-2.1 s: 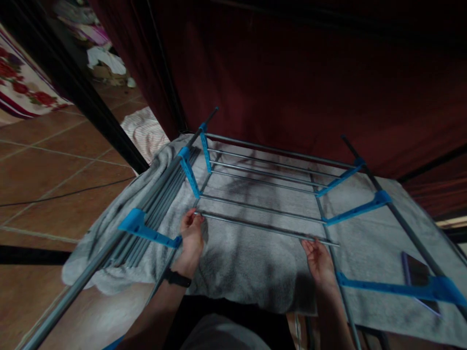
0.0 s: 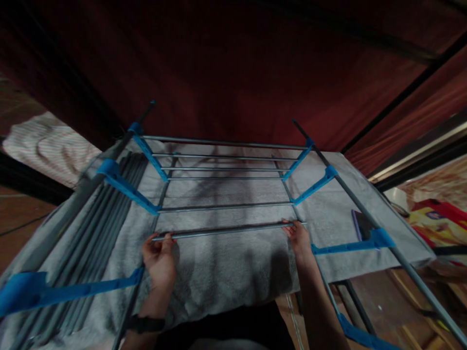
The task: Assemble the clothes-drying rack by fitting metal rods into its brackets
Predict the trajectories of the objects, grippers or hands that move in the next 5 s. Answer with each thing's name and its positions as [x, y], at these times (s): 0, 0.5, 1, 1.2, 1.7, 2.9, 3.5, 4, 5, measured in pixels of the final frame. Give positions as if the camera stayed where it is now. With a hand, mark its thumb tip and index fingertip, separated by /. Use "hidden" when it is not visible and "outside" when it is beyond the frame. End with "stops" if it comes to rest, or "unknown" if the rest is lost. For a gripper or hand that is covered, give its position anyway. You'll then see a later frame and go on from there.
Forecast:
left hand: [168, 236]/[155, 237] [175, 231]/[172, 235] [173, 231]/[171, 238] [175, 232]/[171, 238] [179, 233]/[170, 238] [178, 242]/[171, 244] [196, 244]/[192, 240] [205, 241]/[202, 239] [203, 235]/[198, 233]

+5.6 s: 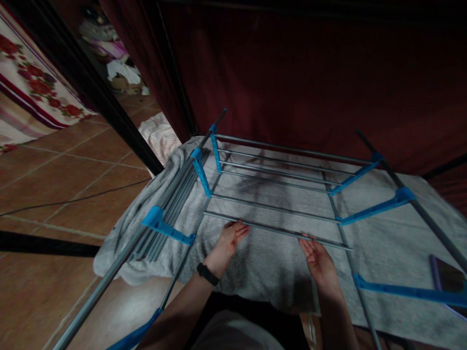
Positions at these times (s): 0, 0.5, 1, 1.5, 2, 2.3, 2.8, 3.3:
left hand: [244, 222]/[239, 221] [226, 219]/[220, 214] [218, 216]/[213, 213] [220, 228]/[213, 218] [225, 227]/[217, 218] [228, 229]/[223, 219] [230, 221]/[226, 212] [219, 219]/[216, 220]

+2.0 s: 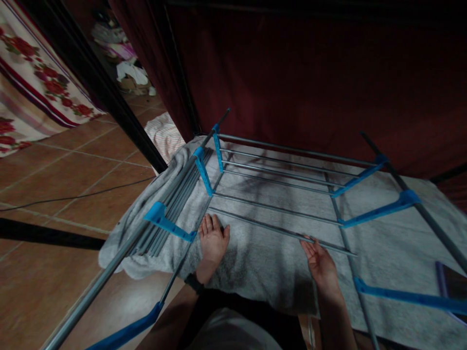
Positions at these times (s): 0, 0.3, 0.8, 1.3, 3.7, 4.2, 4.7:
left hand: [226, 225]/[218, 216] [228, 228]/[223, 217] [231, 219]/[227, 210] [220, 217]/[217, 218] [228, 213]/[227, 214] stops

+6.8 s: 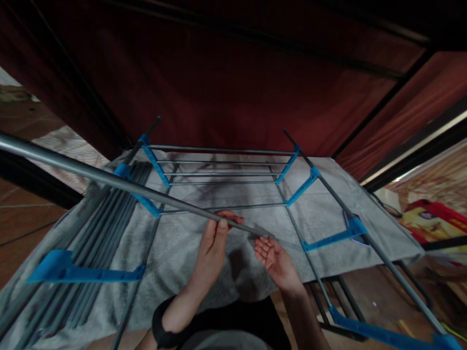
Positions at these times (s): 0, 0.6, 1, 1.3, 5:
gray metal rod: [196, 210] [234, 213] [225, 233] [223, 231] [236, 232]
left hand: [224, 217]/[232, 219] [230, 217]/[239, 208] [232, 237]/[241, 230] [222, 236]/[233, 230] [189, 240]/[196, 231]
right hand: [265, 236]/[263, 240] [266, 238]/[266, 238] [271, 231]/[274, 231] [274, 222]/[277, 224] [286, 221]/[291, 226]

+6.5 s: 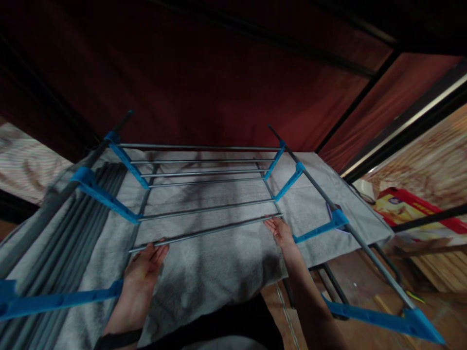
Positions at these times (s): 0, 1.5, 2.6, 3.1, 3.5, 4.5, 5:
gray metal rod: [217, 229] [218, 229] [222, 231] [222, 230] [223, 230] [221, 231] [228, 226]
left hand: [157, 246]/[149, 247] [159, 247]/[156, 243] [164, 242]/[152, 249] [160, 241]/[155, 248] [164, 238]/[156, 246] [160, 246]/[156, 250] [174, 249]/[167, 241]

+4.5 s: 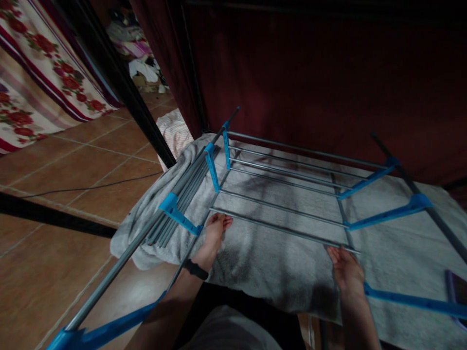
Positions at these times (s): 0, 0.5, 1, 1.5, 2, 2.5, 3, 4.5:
left hand: [226, 214]/[224, 216] [234, 222]/[230, 213] [232, 219]/[224, 209] [229, 220]/[235, 211] [231, 220]/[240, 214] [230, 220]/[240, 213] [231, 219]/[240, 213] [234, 219]/[242, 214]
right hand: [338, 245]/[344, 254] [339, 246]/[344, 254] [340, 246]/[345, 254] [339, 246]/[345, 256] [338, 240]/[342, 247] [332, 234]/[338, 241] [332, 232]/[337, 242] [330, 234]/[335, 238]

